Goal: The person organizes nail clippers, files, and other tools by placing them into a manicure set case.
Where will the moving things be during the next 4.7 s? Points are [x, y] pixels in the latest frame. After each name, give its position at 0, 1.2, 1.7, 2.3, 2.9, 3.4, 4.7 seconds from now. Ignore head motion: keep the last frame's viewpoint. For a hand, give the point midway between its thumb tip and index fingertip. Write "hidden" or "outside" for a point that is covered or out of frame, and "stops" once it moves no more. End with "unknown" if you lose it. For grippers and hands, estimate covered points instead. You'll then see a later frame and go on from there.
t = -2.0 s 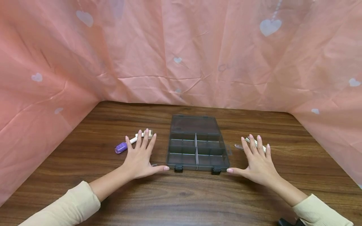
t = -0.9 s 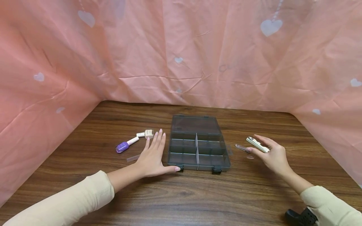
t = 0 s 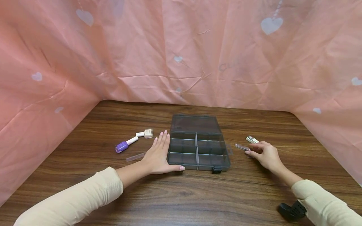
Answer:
small silver nail clipper: [243, 148] [243, 148] [243, 147] [239, 138] [227, 133] [211, 139] [205, 143]
right hand: [251, 149] [251, 151] [252, 149] [249, 141] [236, 136] [219, 140] [222, 136]

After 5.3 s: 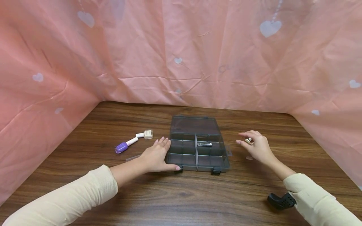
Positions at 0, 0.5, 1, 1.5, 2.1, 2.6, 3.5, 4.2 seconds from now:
large white nail clipper: [249, 140] [249, 140] [256, 145] [257, 144] [257, 145] [256, 145] [250, 137] [233, 137]
right hand: [241, 138] [257, 140] [266, 146] [266, 151] [267, 151] [267, 149] [261, 140] [245, 140]

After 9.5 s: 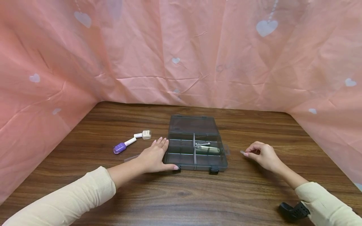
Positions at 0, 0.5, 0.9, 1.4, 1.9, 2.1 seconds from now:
clear fake nail tip: [243, 152] [237, 149] [230, 147] [217, 151] [205, 157] [203, 159]
right hand: [249, 154] [243, 150] [236, 149] [221, 152] [211, 158] [208, 160]

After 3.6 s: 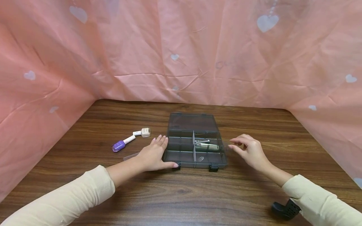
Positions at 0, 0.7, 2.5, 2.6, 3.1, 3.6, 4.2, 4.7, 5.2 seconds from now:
clear fake nail tip: hidden hidden [254, 149] [253, 148] [246, 147] [231, 146] [215, 151] [210, 155] [211, 157]

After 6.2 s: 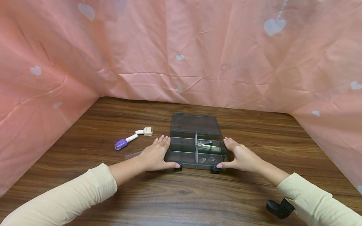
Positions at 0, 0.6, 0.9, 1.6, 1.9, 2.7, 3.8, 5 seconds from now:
clear glass nail file: [134, 155] [134, 155] [134, 155] [134, 155] [134, 155] [134, 155] [141, 155] [145, 150]

